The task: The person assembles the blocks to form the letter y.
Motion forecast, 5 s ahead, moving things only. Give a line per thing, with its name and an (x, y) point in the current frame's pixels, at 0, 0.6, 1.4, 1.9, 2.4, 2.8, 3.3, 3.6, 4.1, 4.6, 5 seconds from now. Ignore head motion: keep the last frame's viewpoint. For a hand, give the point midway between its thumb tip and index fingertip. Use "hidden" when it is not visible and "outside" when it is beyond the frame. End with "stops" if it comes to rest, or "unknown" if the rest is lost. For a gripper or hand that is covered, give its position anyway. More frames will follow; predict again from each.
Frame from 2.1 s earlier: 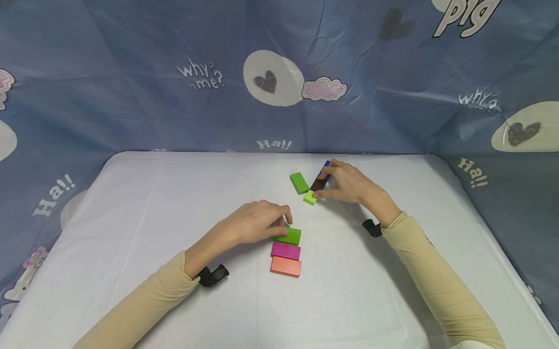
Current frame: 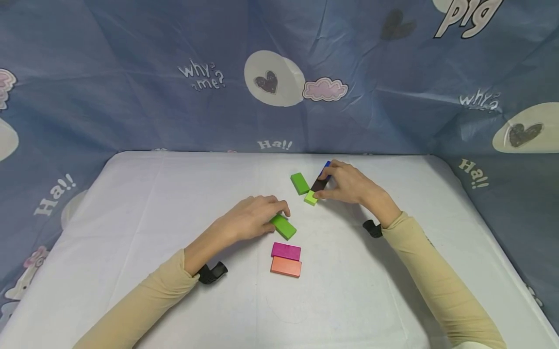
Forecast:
green block: (283, 227) (284, 226) (283, 223) (280, 212) (278, 207) (278, 199) (280, 184) (281, 171) (284, 168) (287, 168) (291, 167)
left hand: (275, 223) (282, 226) (278, 224) (272, 213) (270, 209) (270, 199) (273, 184) (275, 171) (279, 168) (280, 165) (283, 164)

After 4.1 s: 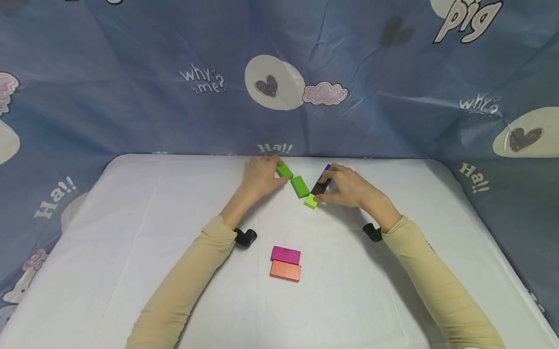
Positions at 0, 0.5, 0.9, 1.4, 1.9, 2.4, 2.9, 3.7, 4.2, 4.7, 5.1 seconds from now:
left hand: (279, 171) (280, 168) (283, 167) (285, 167) (286, 168) (291, 173) (290, 175) (295, 179) stops

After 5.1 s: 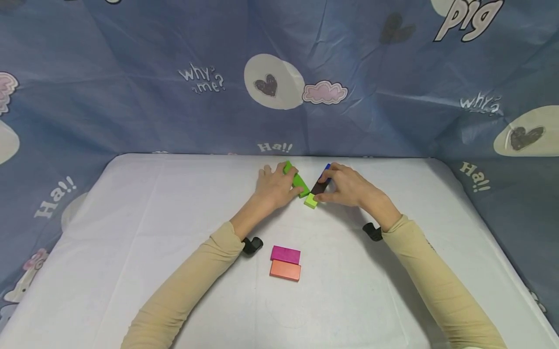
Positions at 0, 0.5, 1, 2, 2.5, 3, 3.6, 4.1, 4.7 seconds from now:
magenta block: (286, 255) (286, 255) (286, 255) (286, 255) (286, 255) (286, 255) (287, 255) (287, 249) (288, 236)
left hand: (294, 179) (295, 179) (294, 180) (293, 185) (286, 205) (286, 235) (279, 249) (278, 247) (278, 236)

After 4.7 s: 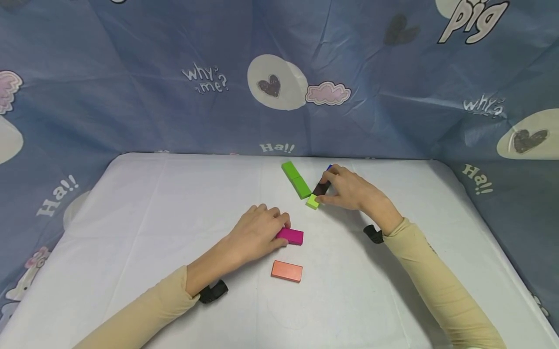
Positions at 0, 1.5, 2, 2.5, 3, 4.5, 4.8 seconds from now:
magenta block: (290, 237) (301, 217) (304, 216) stops
left hand: (280, 237) (289, 223) (295, 219) (296, 219) (298, 215) (285, 270) (279, 272)

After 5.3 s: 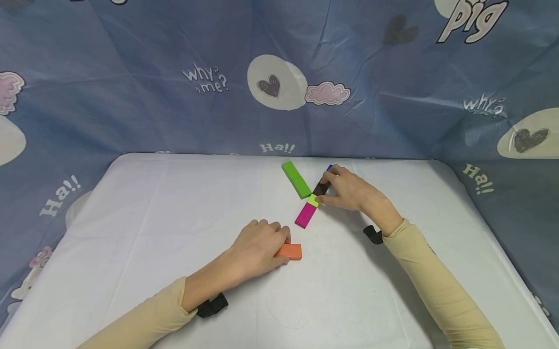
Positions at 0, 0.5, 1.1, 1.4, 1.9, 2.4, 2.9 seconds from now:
orange block: (288, 251) (291, 236) (294, 233) stops
left hand: (279, 252) (279, 240) (286, 235) (287, 233) stops

